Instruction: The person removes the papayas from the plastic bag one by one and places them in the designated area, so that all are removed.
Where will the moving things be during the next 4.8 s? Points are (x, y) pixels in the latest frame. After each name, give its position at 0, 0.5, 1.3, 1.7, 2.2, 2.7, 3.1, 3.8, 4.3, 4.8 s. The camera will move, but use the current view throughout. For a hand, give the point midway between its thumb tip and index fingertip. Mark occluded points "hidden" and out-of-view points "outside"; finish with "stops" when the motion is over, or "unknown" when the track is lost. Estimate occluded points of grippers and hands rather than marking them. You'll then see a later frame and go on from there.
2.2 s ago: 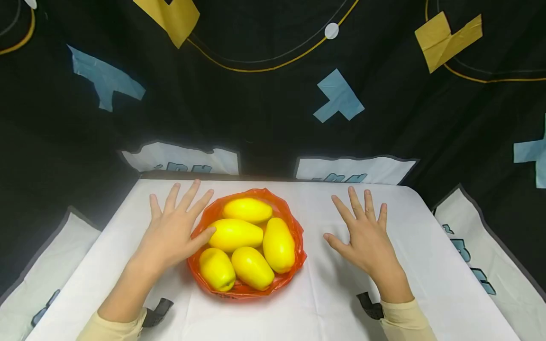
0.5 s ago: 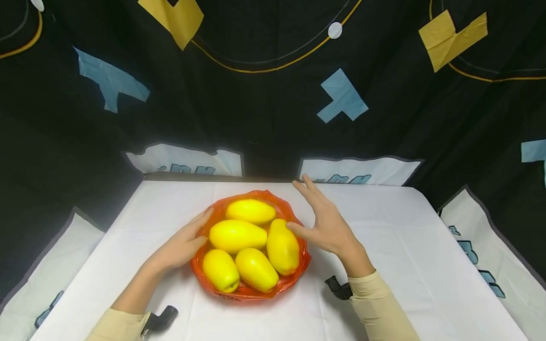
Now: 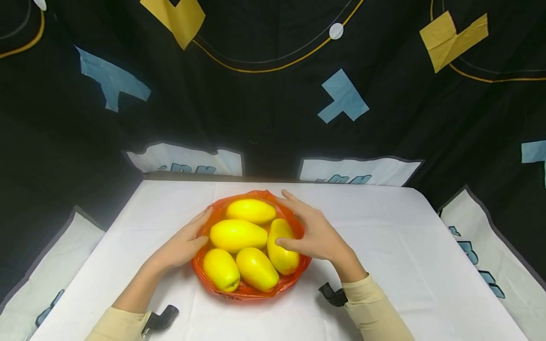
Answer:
yellow papaya: (283, 246) (283, 246) (282, 245) (281, 245) (281, 245) (280, 241) (282, 236) (299, 216) (316, 208) (325, 209)
right hand: (269, 219) (266, 236) (265, 248) (265, 250) (268, 251) (269, 249) (270, 244) (286, 224) (302, 214) (311, 212)

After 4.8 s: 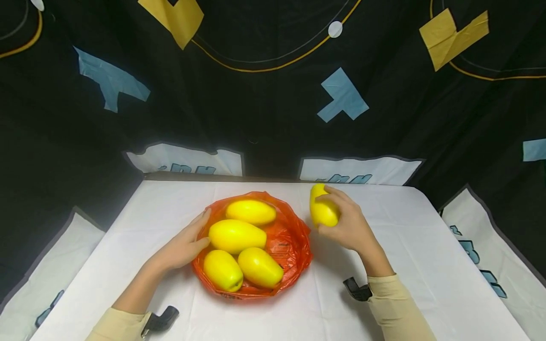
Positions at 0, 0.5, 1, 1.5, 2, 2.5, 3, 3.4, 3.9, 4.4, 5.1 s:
yellow papaya: (324, 208) (330, 215) (331, 222) stops
right hand: (311, 212) (316, 215) (319, 221) (318, 221) (319, 212) (316, 200) (304, 201) (293, 206) (279, 213) (263, 227) (254, 244)

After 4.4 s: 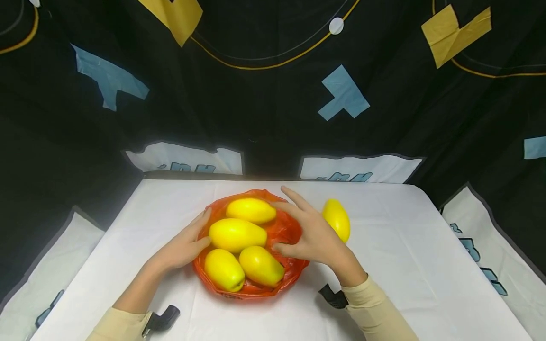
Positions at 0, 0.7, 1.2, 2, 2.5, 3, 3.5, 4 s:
yellow papaya: (261, 266) (261, 266) (261, 266) (259, 266) (260, 264) (264, 261) (269, 251) (278, 239)
right hand: (264, 226) (254, 243) (255, 255) (248, 265) (248, 267) (253, 264) (257, 252) (265, 240)

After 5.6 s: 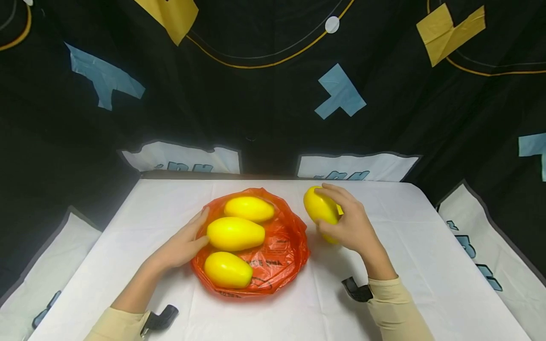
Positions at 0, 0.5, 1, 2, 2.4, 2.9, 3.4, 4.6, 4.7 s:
yellow papaya: (322, 207) (335, 203) (346, 202) (358, 206) (358, 211) (358, 217) (359, 222) stops
right hand: (310, 205) (324, 202) (336, 200) (348, 201) (347, 204) (348, 209) (349, 214) (349, 195) (345, 193)

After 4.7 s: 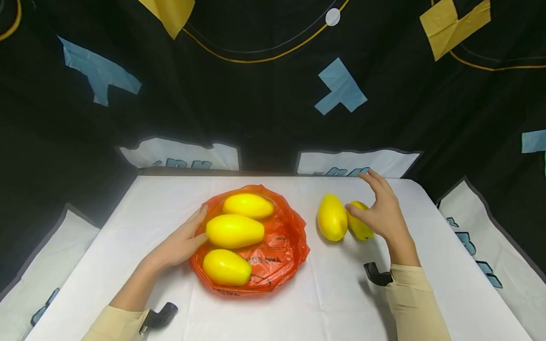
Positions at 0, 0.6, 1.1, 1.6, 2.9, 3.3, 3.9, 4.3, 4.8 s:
right hand: (345, 190) (331, 183) (317, 179) (303, 179) (267, 181) (259, 184) (248, 189) (241, 195) (228, 207)

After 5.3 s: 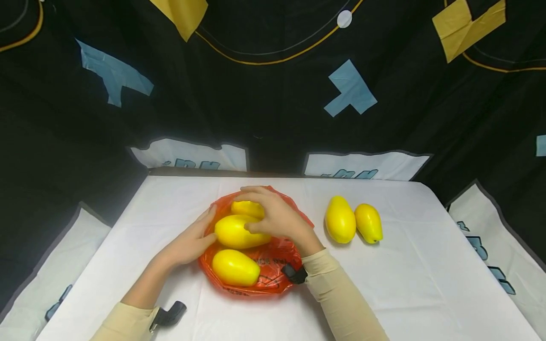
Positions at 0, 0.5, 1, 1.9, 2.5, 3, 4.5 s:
yellow papaya: (243, 231) (242, 231) (244, 233) (253, 235) (257, 232) (266, 224) (302, 203)
right hand: (234, 213) (228, 227) (232, 235) (243, 234) (249, 229) (257, 221) (293, 198)

